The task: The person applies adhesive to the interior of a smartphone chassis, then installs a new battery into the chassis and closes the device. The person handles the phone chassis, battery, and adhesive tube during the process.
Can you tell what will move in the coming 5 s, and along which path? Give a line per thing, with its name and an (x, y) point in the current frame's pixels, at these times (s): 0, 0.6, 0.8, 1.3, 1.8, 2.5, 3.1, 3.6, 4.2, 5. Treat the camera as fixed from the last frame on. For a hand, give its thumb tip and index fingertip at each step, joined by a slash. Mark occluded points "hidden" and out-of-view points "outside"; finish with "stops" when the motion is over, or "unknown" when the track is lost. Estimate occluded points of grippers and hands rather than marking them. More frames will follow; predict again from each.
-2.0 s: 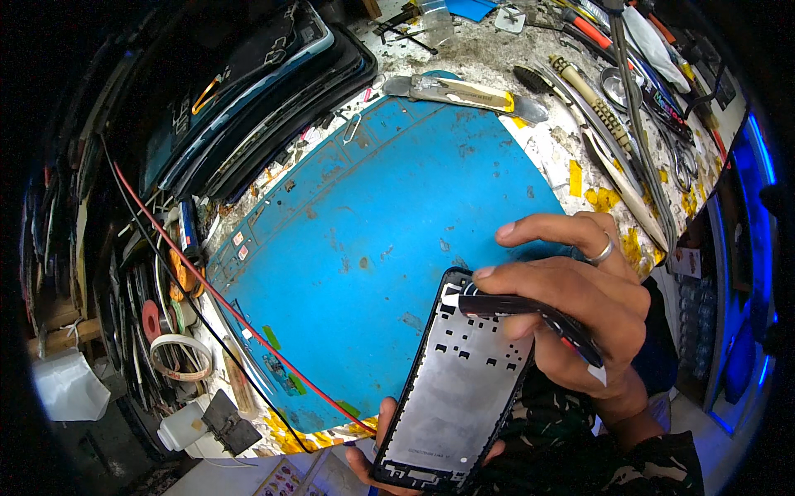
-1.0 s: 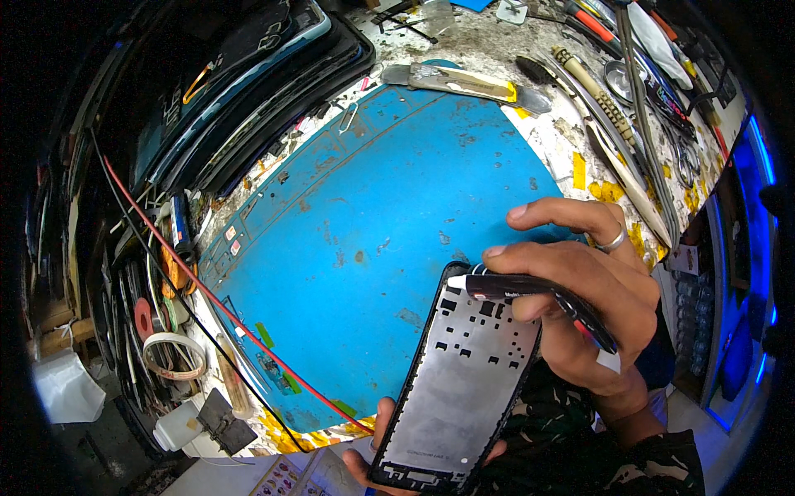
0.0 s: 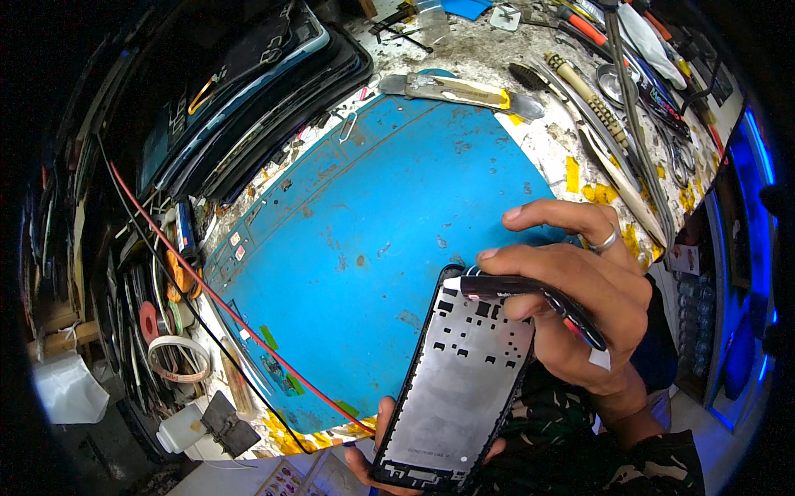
smartphone chassis with black rim and silver plate: hidden (457, 380) (456, 380) (453, 380) (455, 379) (455, 379) (450, 376) (431, 380) (405, 314) (413, 311)
black adhesive tube with white nozzle: (534, 289) (536, 281) (536, 278) (536, 280) (540, 274) (541, 277) (583, 281) (674, 195) (572, 134) hidden
right hand: (500, 302)/(503, 259) (507, 292)/(504, 257) (512, 286)/(504, 255) (514, 284)/(504, 253) (515, 284)/(506, 250) (509, 284)/(509, 252) (530, 269)/(530, 240) (619, 212)/(610, 132) (578, 205)/(585, 116) unknown

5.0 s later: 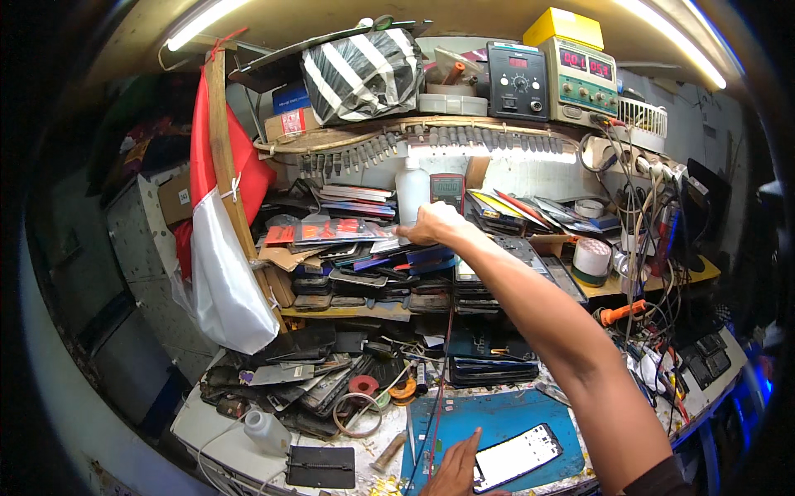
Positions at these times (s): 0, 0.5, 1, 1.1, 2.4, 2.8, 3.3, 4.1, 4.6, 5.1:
smartphone chassis with black rim and silver plate: (512, 459) (512, 458) (561, 435) (570, 429) stops
replacement screen panel with orange flex cable: hidden (459, 194) (485, 417) (493, 451) (569, 452) (569, 452) (569, 456) (581, 454) stops
left hand: (509, 493)/(477, 431) (511, 491)/(481, 430) (469, 488)/(448, 423) (467, 474)/(473, 421) (549, 428)/(584, 421) (548, 430)/(581, 417) (544, 428)/(574, 418) (574, 432)/(585, 424) (570, 426)/(593, 426) (567, 426)/(591, 423)
right hand: (394, 235)/(429, 222) (412, 221)/(443, 218) (511, 457)/(512, 379) (516, 493)/(521, 426) (587, 485)/(609, 438) (585, 472)/(599, 424) (586, 465)/(597, 419) (606, 471)/(609, 429) (603, 473)/(608, 437) (604, 481)/(612, 450)

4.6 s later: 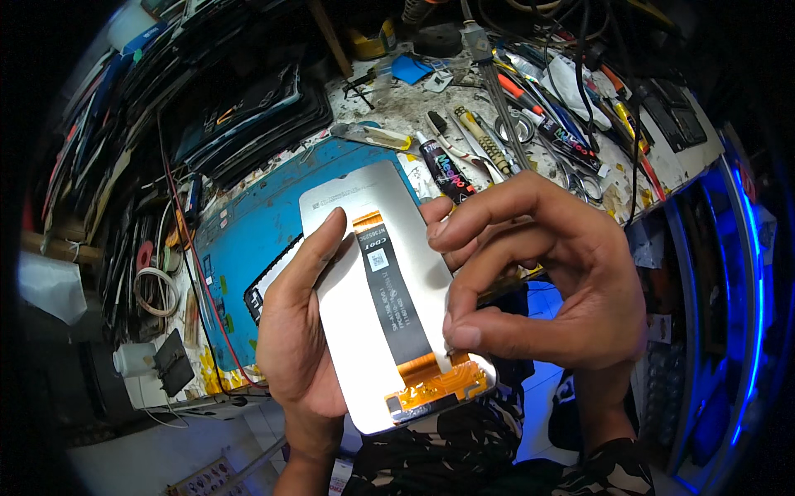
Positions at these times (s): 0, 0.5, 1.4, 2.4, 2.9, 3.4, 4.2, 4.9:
replacement screen panel with orange flex cable: (391, 295) (389, 292) (398, 295) (310, 262) (295, 264) (296, 266) (311, 287) (376, 310)
left hand: (336, 219)/(419, 203) (324, 221)/(416, 193) (319, 217)/(418, 195) (397, 325)/(360, 177) (228, 289)/(251, 198) (224, 266)/(241, 198) (180, 286)/(291, 190) (285, 242)/(400, 208)
right hand: (450, 350)/(447, 245) (454, 375)/(460, 291) (454, 361)/(457, 269) (427, 386)/(450, 340) (464, 374)/(497, 293) (445, 385)/(478, 306) (470, 386)/(505, 224) (464, 432)/(437, 331)

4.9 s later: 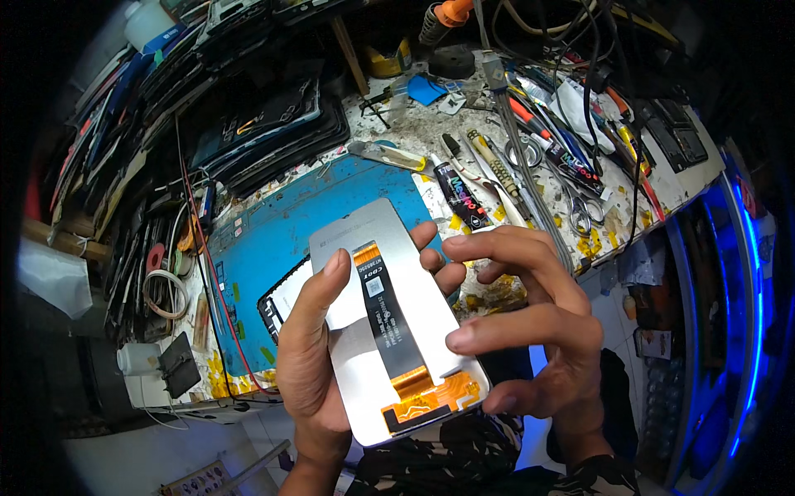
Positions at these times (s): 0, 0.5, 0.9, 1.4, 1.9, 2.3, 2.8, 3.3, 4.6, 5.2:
black adhesive tube with white nozzle: (461, 196) (461, 196) (461, 196) (461, 196) (461, 196) (461, 196) (461, 196) (461, 196) (629, 197) (587, 306)
replacement screen panel with orange flex cable: (394, 322) (355, 291) (381, 321) (414, 354) (429, 413) (434, 418) (432, 427) (441, 421) (337, 396) (422, 358)
left hand: (310, 256)/(417, 228) (288, 265)/(386, 215) (262, 375)/(447, 266) (358, 383)/(473, 324) (413, 402)/(464, 392) (423, 415)/(453, 409) (424, 422)/(448, 419) (425, 422)/(460, 425) (305, 463)/(417, 336) (482, 419)/(474, 331)
right hand: (475, 434)/(452, 343) (465, 401)/(456, 309) (444, 335)/(470, 205) (433, 306)/(461, 184) (483, 357)/(477, 335) (476, 370)/(473, 365) (476, 353)/(473, 344) (460, 366)/(447, 327) (652, 298)/(656, 204) (627, 307)/(570, 282)

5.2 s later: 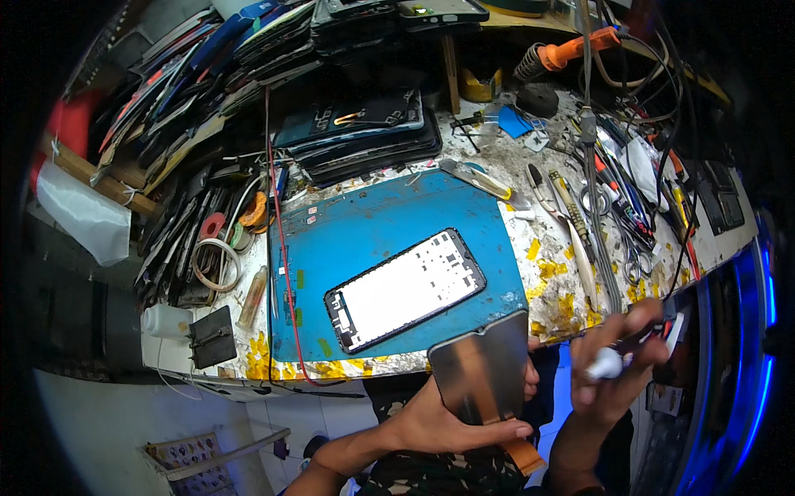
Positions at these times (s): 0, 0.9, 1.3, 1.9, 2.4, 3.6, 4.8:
black adhesive tube with white nozzle: (636, 343) (526, 385) (518, 390) (511, 395) (515, 391) (554, 372) (545, 375)
replacement screen panel with orange flex cable: (482, 372) (479, 394) (478, 397) (477, 401) (477, 400) (457, 387) (446, 394)
left hand: (526, 435)/(533, 354) (514, 468)/(521, 371) (519, 471)/(525, 380) (515, 473)/(528, 385) (516, 467)/(529, 381) (514, 463)/(516, 381) (497, 468)/(513, 378)
right hand: (667, 348)/(627, 322) (500, 415)/(492, 348) (487, 416)/(488, 349) (482, 418)/(483, 352) (487, 413)/(486, 349) (502, 387)/(530, 336) (503, 388)/(519, 331)

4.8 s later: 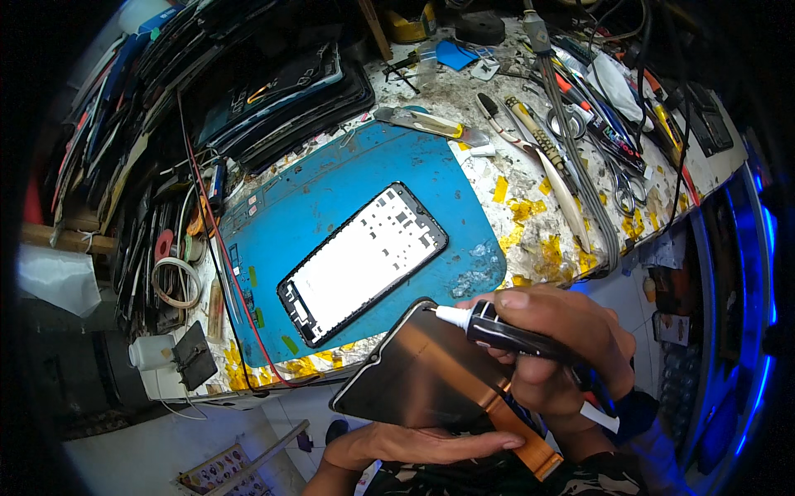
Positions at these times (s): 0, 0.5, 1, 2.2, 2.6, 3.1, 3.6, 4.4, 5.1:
black adhesive tube with white nozzle: (537, 345) (539, 352) (540, 348) (467, 428) (472, 426) (470, 424) (461, 422) (548, 354) (533, 370)
replacement screen panel with orange flex cable: (429, 374) (430, 376) (426, 373) (399, 343) (397, 343) (395, 340) (387, 336) (364, 345) (354, 348)
left hand: (502, 448)/(502, 346) (497, 445)/(499, 353) (495, 449)/(487, 343) (238, 430)/(412, 260) (250, 451)/(381, 251) (248, 443)/(391, 250) (244, 439)/(398, 253) (226, 426)/(408, 261) (210, 415)/(383, 264)
right hand: (484, 370)/(488, 300) (499, 374)/(500, 307) (491, 369)/(500, 306) (439, 462)/(422, 406) (437, 447)/(421, 401) (435, 441)/(421, 400) (433, 438)/(417, 395) (578, 393)/(519, 319) (494, 382)/(488, 339)

